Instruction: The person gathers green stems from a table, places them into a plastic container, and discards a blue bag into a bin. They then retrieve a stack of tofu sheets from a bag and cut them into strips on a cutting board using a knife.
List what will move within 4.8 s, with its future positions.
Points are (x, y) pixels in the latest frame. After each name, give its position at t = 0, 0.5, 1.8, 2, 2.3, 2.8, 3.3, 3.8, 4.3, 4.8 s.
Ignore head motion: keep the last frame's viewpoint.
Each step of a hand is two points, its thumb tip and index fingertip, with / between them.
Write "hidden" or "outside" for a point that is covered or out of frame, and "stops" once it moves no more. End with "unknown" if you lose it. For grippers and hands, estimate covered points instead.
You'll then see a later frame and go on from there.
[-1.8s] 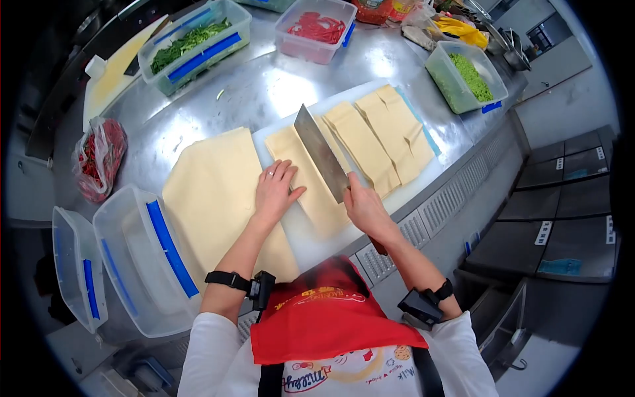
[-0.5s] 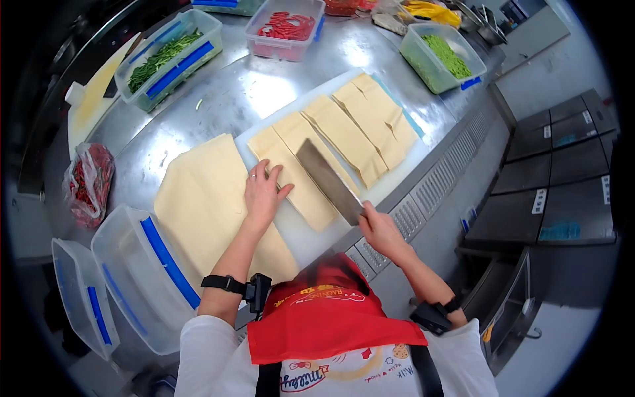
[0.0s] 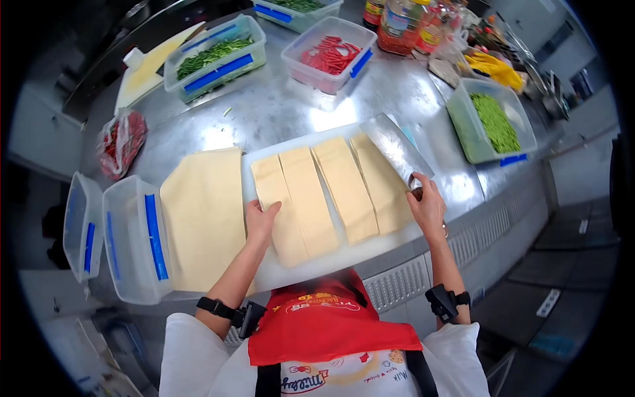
cleaver with wooden handle: (399, 154) (386, 136) stops
layered tofu sheet strip: (279, 211) (281, 208) (316, 217) (315, 212) (310, 207) (310, 208) (303, 189) (299, 205) stops
left hand: (279, 203)/(261, 198) (273, 199)/(260, 183) (322, 229)/(294, 212) (329, 238)/(321, 226) (323, 231)/(321, 226) (313, 243)/(299, 243) (321, 236)/(312, 218) (301, 239)/(278, 217) (346, 205)/(327, 189) (354, 199)/(349, 185)
right hand: (413, 193)/(417, 175) (411, 154)/(414, 148) (316, 188)/(301, 170) (307, 183)/(289, 161) (289, 171)/(278, 166) (292, 173)/(286, 163) (298, 168)/(298, 154) (322, 152)/(319, 144) (406, 197)/(400, 192) (367, 174)/(370, 179)

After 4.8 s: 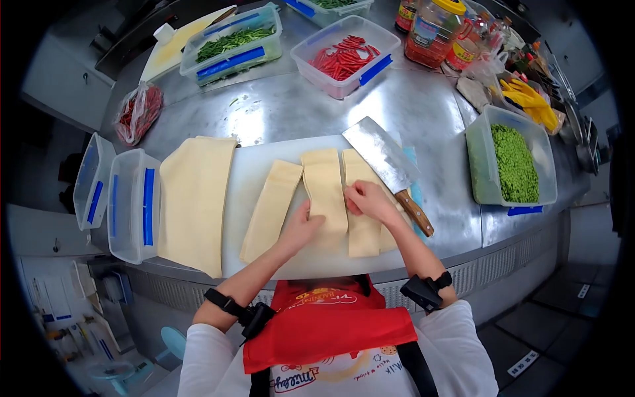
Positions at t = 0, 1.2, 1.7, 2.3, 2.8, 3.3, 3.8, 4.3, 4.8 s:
cleaver with wooden handle: (384, 164) (378, 155) (411, 148) (431, 157) stops
layered tofu sheet strip: (325, 198) (196, 218) stops
layered tofu sheet strip: (363, 218) (363, 218) (366, 203) (313, 211) (261, 236) (267, 212) hidden hidden hidden
layered tofu sheet strip: (388, 233) (388, 233) (388, 233) (388, 233) (388, 233) (388, 233) (391, 197) (370, 209) (194, 223)
left hand: (323, 217)/(324, 201) (295, 215)/(302, 204) (363, 181)/(355, 178) (309, 222)/(308, 196) (264, 218)/(268, 196) (254, 228)/(252, 213) (255, 243)/(239, 209) (318, 235)/(307, 183) (192, 245)/(196, 238)
right hand: (344, 195)/(349, 199) (395, 184)/(400, 172) (428, 202)/(438, 190) (443, 198)/(451, 187) (278, 203)/(270, 189) (285, 170)/(286, 162) (385, 160)/(380, 137) (372, 193)/(366, 180) (199, 180)/(201, 172)

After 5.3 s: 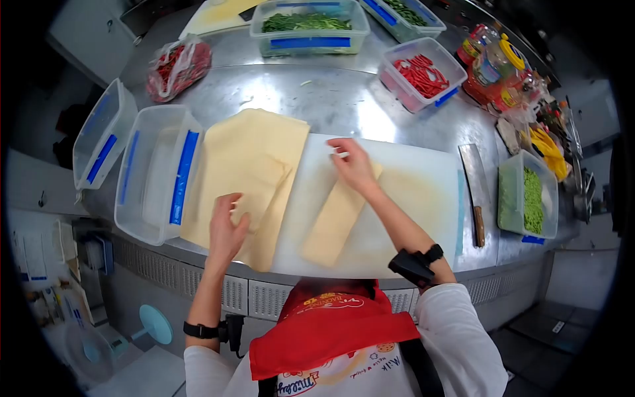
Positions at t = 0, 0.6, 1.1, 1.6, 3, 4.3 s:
cleaver with wooden handle: (474, 185) (474, 185) (474, 185) (474, 185) (429, 191) (419, 188)
layered tofu sheet strip: (337, 216) (349, 208) (381, 213) stops
left hand: (253, 214)/(244, 197) (372, 181)/(360, 172) (388, 210)/(376, 197) (395, 214)/(391, 185) (416, 210)/(423, 200) (418, 206)/(424, 199)
right hand: (335, 156)/(331, 144) (412, 194)/(410, 187) (417, 199)/(417, 194) (479, 202)/(484, 193) (454, 233)/(455, 218) (446, 228)/(445, 214)

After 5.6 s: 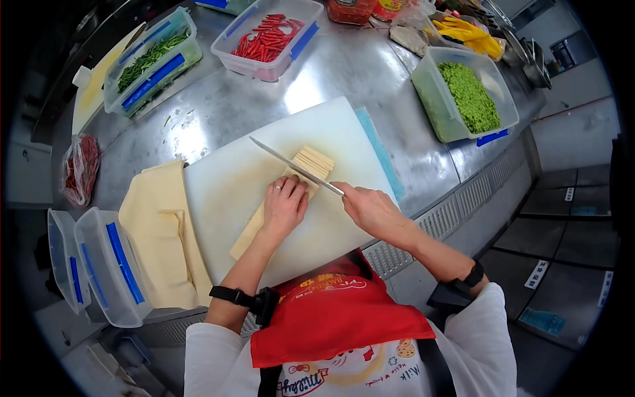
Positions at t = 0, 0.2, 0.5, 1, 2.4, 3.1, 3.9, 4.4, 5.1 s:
cleaver with wooden handle: (297, 166) (297, 172) (294, 165) (286, 171) (287, 185) (284, 188) (281, 191) (275, 195) (271, 204)
left hand: (303, 195)/(305, 185) (304, 193)/(304, 185) (303, 194)/(306, 185) (302, 198)/(305, 188) (296, 206)/(298, 198) (293, 209)/(296, 200) (291, 216)/(293, 209) (289, 219)/(291, 211) (285, 221)/(285, 213)
right hand: (348, 202)/(338, 186) (348, 206)/(339, 193) (340, 198)/(333, 184) (333, 204)/(325, 190) (342, 216)/(334, 202) (334, 221)/(326, 206) (327, 221)/(319, 207) (323, 224)/(316, 211) (330, 238)/(317, 222)

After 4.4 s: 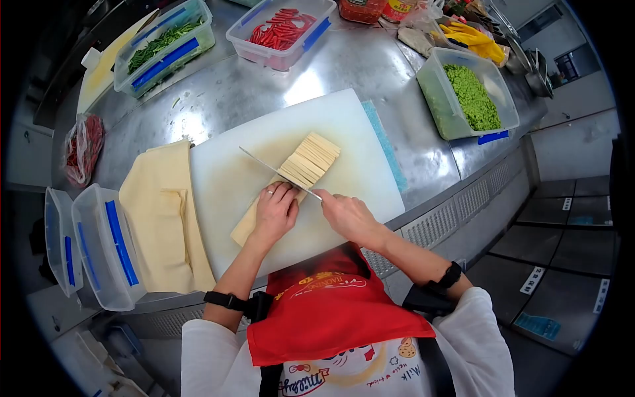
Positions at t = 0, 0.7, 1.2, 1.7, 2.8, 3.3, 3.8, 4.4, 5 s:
cleaver with wooden handle: (283, 174) (280, 181) (281, 175) (271, 184) (270, 192) (263, 199) (269, 205) (266, 206) (257, 208)
left hand: (294, 201)/(297, 192) (290, 203)/(291, 194) (287, 207)/(290, 196) (285, 210)/(289, 201) (283, 219)/(287, 210) (276, 222)/(279, 211) (276, 220)/(278, 215) (272, 225)/(274, 217) (270, 229)/(273, 220)
right hand: (328, 206)/(322, 193) (336, 217)/(324, 201) (326, 207)/(316, 192) (318, 218)/(308, 202) (318, 226)/(310, 211) (315, 235)/(306, 220) (318, 238)/(308, 222) (316, 242)/(306, 226) (306, 243)/(299, 229)

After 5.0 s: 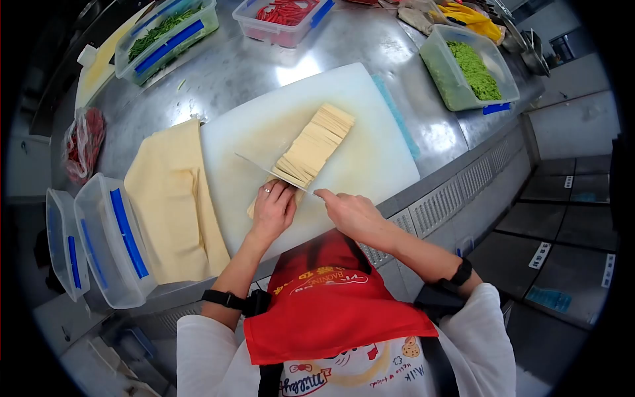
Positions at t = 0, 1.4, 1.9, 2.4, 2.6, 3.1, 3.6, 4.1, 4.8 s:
cleaver with wooden handle: (279, 175) (277, 185) (274, 187) (270, 192) (269, 204) (269, 207) (273, 208) (298, 141) (275, 196)
left hand: (291, 198)/(295, 188) (284, 213)/(285, 202) (281, 216)/(285, 206) (279, 219)/(282, 210) (279, 221)/(280, 211) (277, 224)/(279, 216) (281, 231)/(279, 215) (275, 215)/(282, 199) (279, 208)/(278, 198)
right hand: (332, 208)/(323, 194) (330, 218)/(320, 202) (324, 218)/(314, 203) (318, 223)/(310, 208) (329, 235)/(319, 219) (324, 235)/(315, 219) (327, 232)/(316, 218) (361, 179)/(347, 163) (331, 224)/(319, 211)

